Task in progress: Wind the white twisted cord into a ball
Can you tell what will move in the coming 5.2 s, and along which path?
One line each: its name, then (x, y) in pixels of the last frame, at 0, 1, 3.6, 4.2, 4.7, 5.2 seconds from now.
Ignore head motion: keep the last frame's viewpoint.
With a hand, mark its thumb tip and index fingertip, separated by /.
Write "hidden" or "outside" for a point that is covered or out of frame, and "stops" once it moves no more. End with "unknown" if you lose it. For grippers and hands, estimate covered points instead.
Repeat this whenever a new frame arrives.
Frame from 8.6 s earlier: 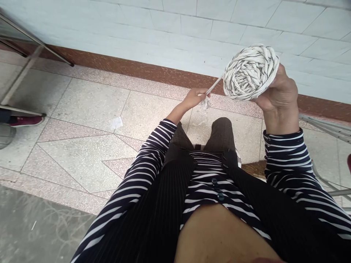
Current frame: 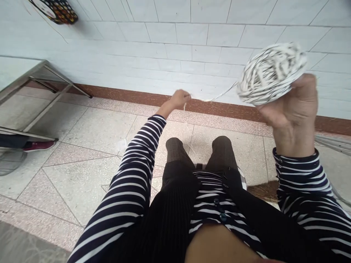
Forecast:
ball of white twisted cord: (271, 73) (226, 111) (297, 91) (285, 94) (273, 98) (271, 98)
left hand: (190, 97)/(191, 101) (207, 119)/(205, 125) (172, 40)/(181, 44) (194, 74)/(193, 80) (192, 50)/(198, 62) (200, 42)/(202, 56)
right hand: (282, 78)/(297, 39) (228, 111)/(225, 99) unknown

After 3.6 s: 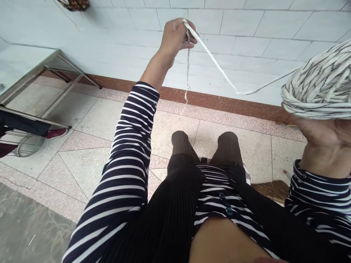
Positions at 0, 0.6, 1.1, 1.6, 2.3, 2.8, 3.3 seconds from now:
ball of white twisted cord: (321, 84) (309, 85) (294, 90) (292, 90) (237, 116) (230, 120) (236, 110)
left hand: (184, 25)/(194, 29) (206, 64)/(205, 70) (207, 35)/(211, 50) (216, 26)/(217, 42) (214, 121)/(217, 118) (217, 131)/(218, 137) (212, 140)/(214, 145)

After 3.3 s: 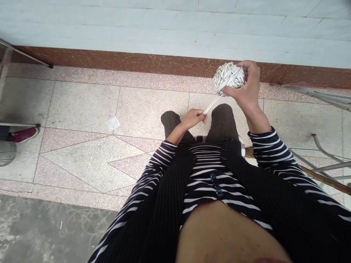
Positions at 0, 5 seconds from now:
ball of white twisted cord: (229, 78) (207, 102)
left hand: (203, 118)/(206, 122) (193, 82)/(191, 86)

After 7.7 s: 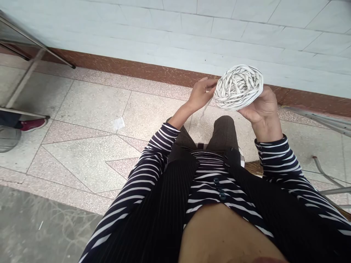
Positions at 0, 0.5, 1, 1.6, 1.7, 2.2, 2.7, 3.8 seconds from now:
ball of white twisted cord: (239, 88) (251, 62) (253, 53) (212, 116) (212, 121) (222, 108) (229, 97) (208, 117)
left hand: (221, 84)/(221, 90) (209, 108)/(208, 113) (200, 113)/(204, 116) (204, 85)/(203, 97) (204, 88)/(200, 100) (206, 101)/(208, 99) (210, 105)/(210, 111) (205, 86)/(205, 99)
right hand: (251, 90)/(247, 61) (251, 72)/(271, 45) (239, 73)/(262, 33) (213, 124)/(208, 108) (216, 125)/(208, 110) (228, 109)/(216, 98) (236, 96)/(223, 86) (209, 121)/(207, 109)

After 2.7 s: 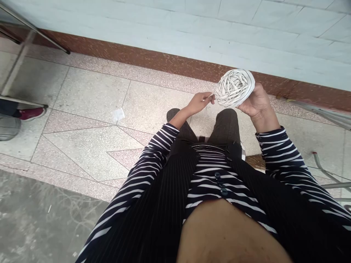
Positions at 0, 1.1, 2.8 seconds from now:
ball of white twisted cord: (235, 88) (211, 110) (213, 110)
left hand: (214, 97)/(213, 104) (210, 75)/(209, 90) (214, 114)/(210, 117)
right hand: (244, 87)/(229, 76) (212, 113)/(210, 101) (215, 111)/(222, 102)

